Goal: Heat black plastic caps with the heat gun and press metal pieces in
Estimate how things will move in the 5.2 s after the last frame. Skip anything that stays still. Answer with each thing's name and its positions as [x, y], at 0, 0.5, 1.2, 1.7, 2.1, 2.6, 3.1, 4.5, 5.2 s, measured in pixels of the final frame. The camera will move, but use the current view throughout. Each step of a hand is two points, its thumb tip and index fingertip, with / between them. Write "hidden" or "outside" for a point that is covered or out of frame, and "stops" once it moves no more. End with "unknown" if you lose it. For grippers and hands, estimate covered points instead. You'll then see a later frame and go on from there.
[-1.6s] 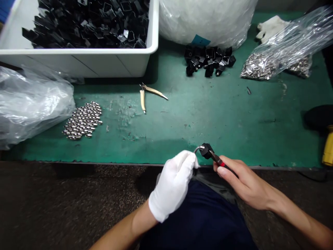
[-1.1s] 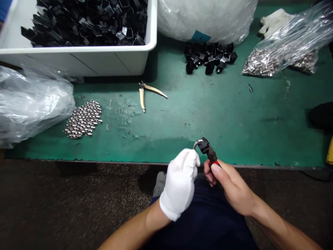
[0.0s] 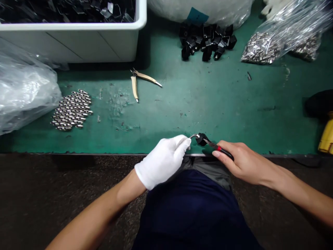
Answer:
L-shaped hex key: [191, 138] [195, 132] [185, 133] [186, 137] [181, 132] [159, 132] [102, 137] hidden hidden
red and black pliers: [219, 148] [221, 146] [216, 149] [213, 151] [211, 151] [208, 142] [119, 8] [195, 99] [195, 101]
black plastic cap: [202, 139] [207, 134] [201, 137] [197, 138] [195, 140] [193, 129] outside hidden hidden
small metal insert: [197, 136] [202, 131] [196, 133] [192, 132] [185, 125] [161, 126] [102, 131] hidden hidden
left hand: [189, 141]/[187, 153] [192, 136]/[191, 149] [184, 137]/[185, 149] [184, 139]/[181, 154] [179, 137]/[178, 148] [155, 136]/[154, 149] [94, 146]/[111, 152] unknown
right hand: [214, 154]/[222, 158] [219, 152]/[217, 161] [214, 155]/[210, 166] [212, 157]/[207, 167] [210, 159]/[205, 169] [203, 144]/[195, 156] [113, 16]/[127, 13] [195, 107]/[197, 94] [195, 108]/[196, 95]

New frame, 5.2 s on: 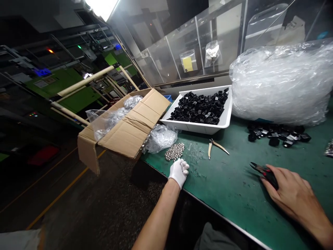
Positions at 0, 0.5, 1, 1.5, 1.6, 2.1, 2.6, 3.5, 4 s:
L-shaped hex key: hidden [174, 163] [176, 161] [209, 170] stops
red and black pliers: [265, 173] [267, 173] [260, 169] [314, 152] [309, 149] [300, 147] [306, 152] [300, 146] [298, 147]
left hand: [181, 156]/[185, 159] [175, 165]/[176, 169] [180, 164]/[181, 169] [208, 178]/[208, 173] stops
right hand: [265, 180]/[267, 167] [266, 181]/[268, 168] [263, 175]/[264, 164] [311, 158]/[324, 153] [305, 154]/[319, 148] [299, 153]/[310, 146] [304, 158]/[323, 155] [303, 151]/[314, 145] [297, 154]/[306, 149]

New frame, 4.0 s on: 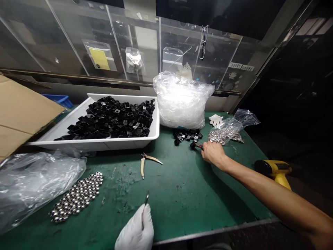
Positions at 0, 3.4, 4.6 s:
L-shaped hex key: [147, 200] [148, 191] [148, 191]
red and black pliers: [201, 147] [163, 208] [161, 215]
black plastic cap with metal insert: [193, 145] [162, 197] [159, 206]
yellow heat gun: [277, 170] hidden [230, 196]
left hand: [146, 210]/[145, 206] [159, 200]/[169, 222] [160, 200]/[165, 231]

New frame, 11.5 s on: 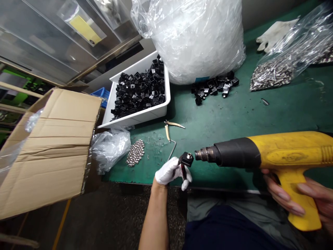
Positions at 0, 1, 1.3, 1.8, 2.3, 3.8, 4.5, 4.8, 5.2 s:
red and black pliers: [184, 171] [184, 171] [184, 171] [183, 159] stops
black plastic cap with metal insert: [187, 159] [188, 159] [188, 159] [189, 147] [188, 151] [189, 151] stops
left hand: [180, 160]/[191, 180] [180, 160]/[190, 181] [180, 160]/[190, 180] [182, 161]/[190, 162] [185, 164]/[186, 159] stops

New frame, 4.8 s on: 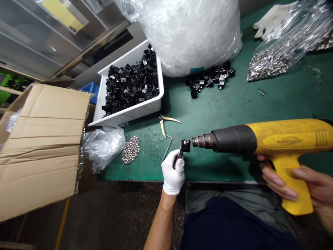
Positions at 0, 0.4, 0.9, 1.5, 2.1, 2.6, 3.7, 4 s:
left hand: [181, 159]/[183, 155] [182, 159]/[183, 154] [183, 158]/[183, 153] [184, 158]/[184, 153] [183, 157]/[183, 152] [190, 155]/[182, 153] stops

